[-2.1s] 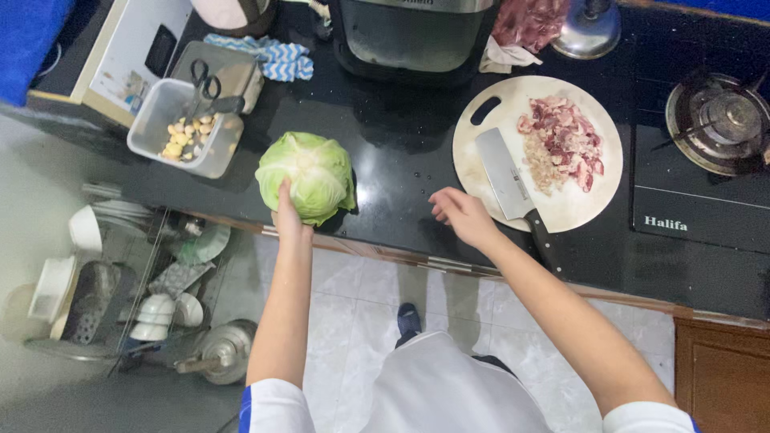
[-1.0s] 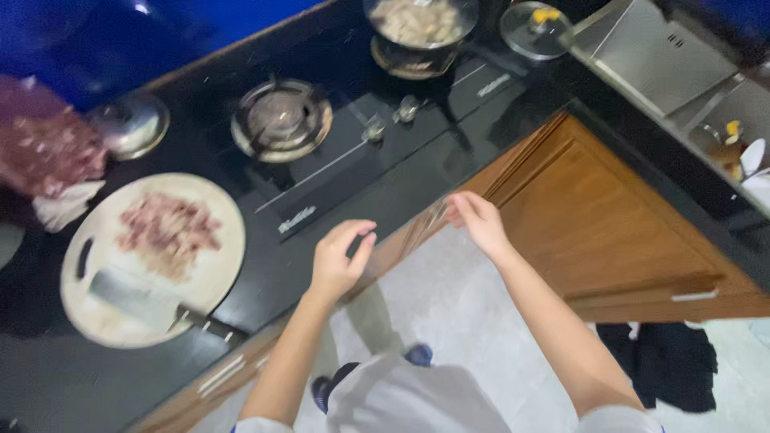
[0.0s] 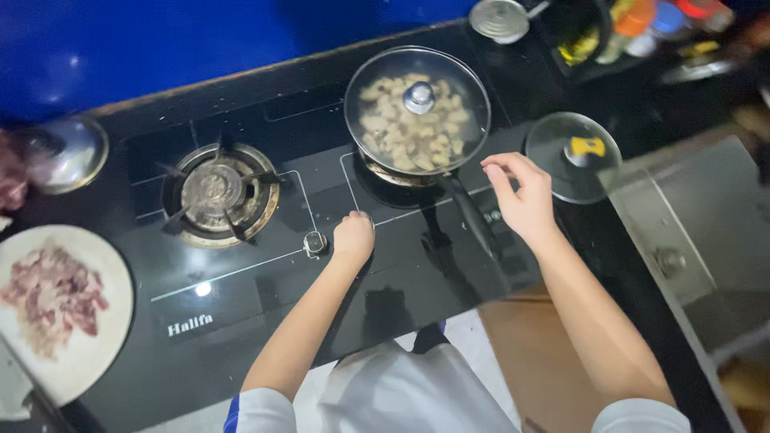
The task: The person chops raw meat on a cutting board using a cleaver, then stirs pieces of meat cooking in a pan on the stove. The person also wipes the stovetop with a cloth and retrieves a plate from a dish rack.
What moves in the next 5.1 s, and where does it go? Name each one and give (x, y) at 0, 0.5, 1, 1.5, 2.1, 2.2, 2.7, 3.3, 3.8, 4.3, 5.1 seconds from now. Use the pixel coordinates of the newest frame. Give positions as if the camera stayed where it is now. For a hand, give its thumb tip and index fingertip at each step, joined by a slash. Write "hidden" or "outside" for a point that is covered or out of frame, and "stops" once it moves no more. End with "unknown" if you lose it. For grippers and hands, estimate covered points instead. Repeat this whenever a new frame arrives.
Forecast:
frying pan of meat with glass lid: (417, 114) (417, 114) (417, 114) (412, 119) (404, 111) (404, 112) (401, 117) (404, 122) (418, 100) (418, 100) hidden
left hand: (370, 228)/(362, 221) (363, 244)/(371, 235) (394, 217)/(394, 212) (409, 229)/(406, 227) (401, 242)/(398, 239) (401, 244)/(398, 240) (403, 246)/(400, 242) (409, 241)/(405, 237) (342, 284)/(334, 279) outside outside
right hand: (493, 166)/(487, 163) (508, 129)/(499, 129) (460, 222)/(480, 231) (452, 219)/(455, 222) (446, 211)/(449, 215) (446, 212)/(450, 216) (449, 211)/(452, 217) (466, 221)/(468, 232) (382, 207)/(377, 203) (142, 415)/(153, 395) (74, 402)/(97, 385)

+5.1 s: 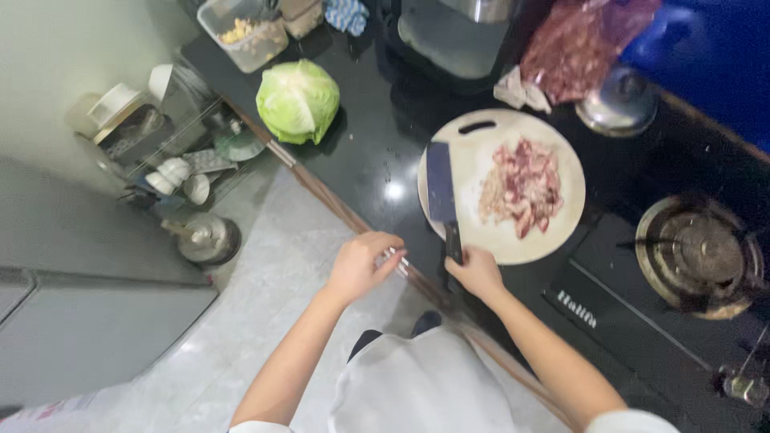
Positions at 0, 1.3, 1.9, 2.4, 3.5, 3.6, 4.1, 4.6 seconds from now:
steel cleaver with black handle: (444, 201) (573, 218) (503, 209) (471, 218) (483, 199) (495, 200) (489, 206) (509, 230)
left hand: (402, 253)/(399, 247) (454, 199)/(455, 194) (442, 193)/(443, 191) (395, 177)/(400, 174) (425, 171)/(428, 167) (424, 173)/(426, 169) (418, 174)/(421, 170) (423, 176)/(426, 173)
right hand: (448, 258)/(461, 262) (562, 284)/(570, 298) (487, 273)/(502, 285) (459, 278)/(470, 292) (486, 258)/(501, 265) (492, 257)/(506, 265) (485, 264)/(500, 271) (498, 296)/(512, 309)

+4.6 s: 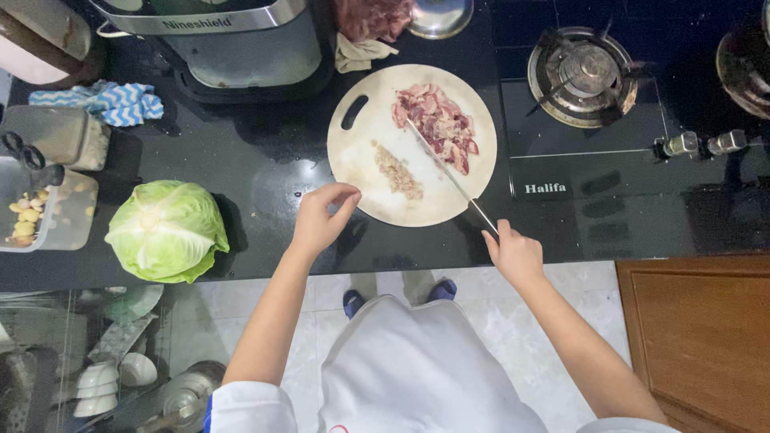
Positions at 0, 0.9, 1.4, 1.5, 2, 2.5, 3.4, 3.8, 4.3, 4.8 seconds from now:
steel cleaver with black handle: (454, 179) (447, 196) (491, 151) (485, 166) (457, 187) (426, 194) (452, 155) (432, 165) (432, 162) (472, 140)
left hand: (356, 197)/(355, 191) (363, 198)/(362, 193) (364, 198)/(362, 194) (367, 199)/(365, 194) (370, 199)/(367, 194) (370, 197)/(369, 193) (351, 200)/(349, 194) (346, 201)/(344, 196) (369, 174)/(368, 171) (371, 174)/(370, 171)
right hand: (484, 234)/(501, 236) (481, 247)/(496, 242) (519, 213)/(533, 207) (508, 218)/(523, 209) (505, 247)/(504, 222) (477, 240)/(478, 216) (488, 211)/(495, 194) (468, 220)/(475, 200) (468, 213)/(475, 195) (491, 206)/(506, 208)

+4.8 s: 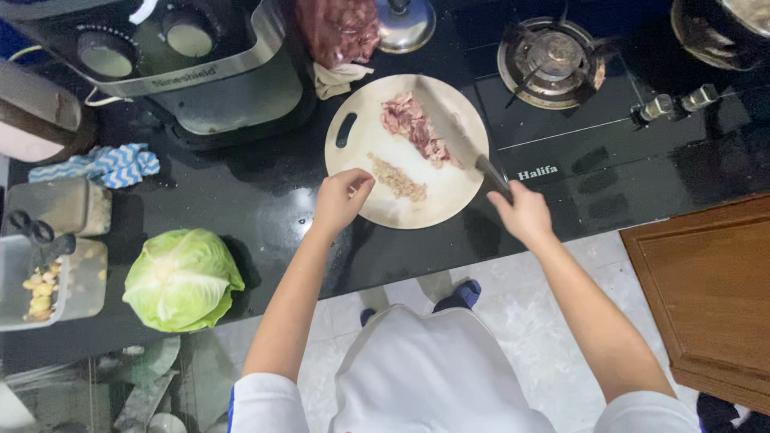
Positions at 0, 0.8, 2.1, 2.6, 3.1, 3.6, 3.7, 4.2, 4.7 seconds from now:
steel cleaver with black handle: (461, 136) (465, 115) (472, 146) (445, 139) (446, 127) (450, 124) (446, 120) (440, 130) (446, 128)
left hand: (372, 182)/(371, 179) (405, 175)/(400, 172) (393, 175)/(389, 173) (383, 181)/(381, 179) (384, 181)/(381, 179) (383, 187)/(379, 185) (382, 189)/(379, 187) (382, 184)/(378, 183) (380, 178)/(377, 176)
right hand: (490, 194)/(505, 194) (508, 154)/(515, 169) (518, 188)/(525, 178) (496, 175)/(498, 189) (492, 173)/(503, 169) (492, 168)/(506, 167) (489, 169)/(503, 168) (480, 169)/(494, 169) (485, 175)/(497, 171)

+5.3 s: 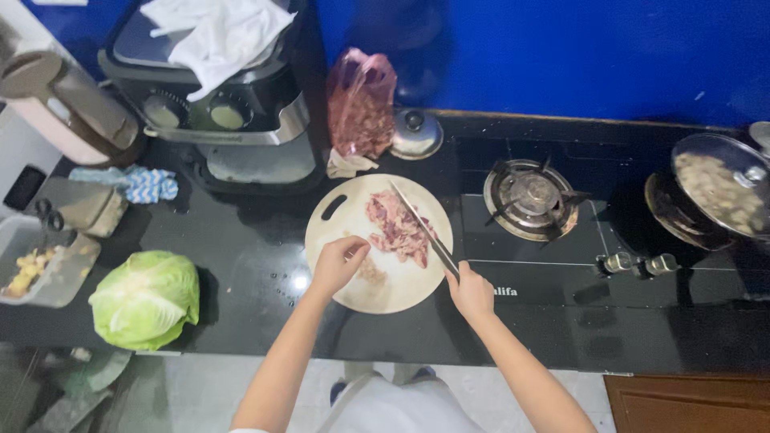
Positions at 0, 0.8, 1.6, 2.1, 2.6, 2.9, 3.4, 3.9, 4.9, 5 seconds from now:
steel cleaver with black handle: (425, 229) (418, 233) (439, 239) (428, 231) (402, 235) (400, 240) (395, 250) (396, 251) (416, 236) (417, 235)
left hand: (367, 249)/(367, 246) (341, 234)/(340, 231) (346, 237)/(344, 235) (343, 241)/(342, 238) (333, 248)/(333, 246) (327, 251)/(326, 249) (331, 249)/(331, 247) (325, 248)/(325, 246) (335, 255)/(334, 253) (340, 256)/(339, 254)
right hand: (446, 275)/(460, 276) (451, 275)/(467, 277) (460, 282)/(470, 286) (449, 286)/(463, 288) (435, 287)/(449, 287) (433, 288)/(448, 290) (426, 294)/(440, 294) (427, 295)/(441, 296) (446, 283)/(461, 285) (449, 284)/(465, 287)

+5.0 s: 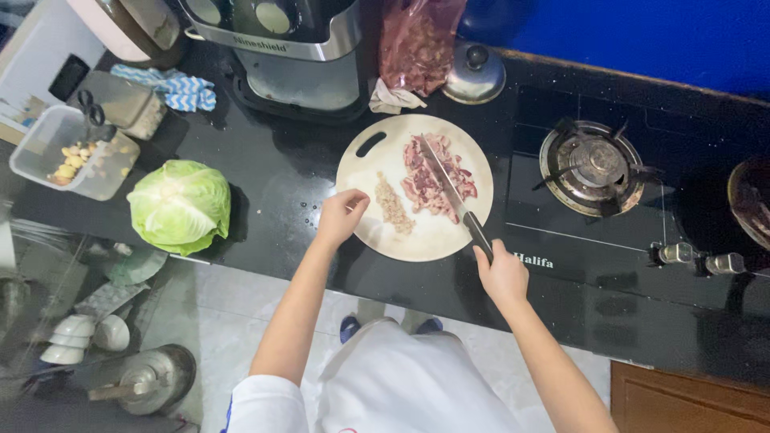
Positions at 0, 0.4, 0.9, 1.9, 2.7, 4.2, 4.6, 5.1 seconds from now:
steel cleaver with black handle: (451, 192) (476, 200) (476, 188) (460, 171) (474, 174) (472, 170) (471, 170) (447, 166)
left hand: (366, 202)/(366, 199) (386, 210)/(386, 206) (440, 208)/(440, 204) (391, 202)/(391, 200) (362, 194)/(364, 195) (331, 192)/(336, 193) (340, 190)/(345, 191) (346, 190)/(351, 193)
right hand: (475, 250)/(492, 255) (492, 255)/(503, 262) (498, 246)/(509, 252) (483, 225)/(493, 230) (494, 229)/(503, 234) (484, 223)/(495, 229) (483, 223)/(497, 230) (470, 220)/(484, 227)

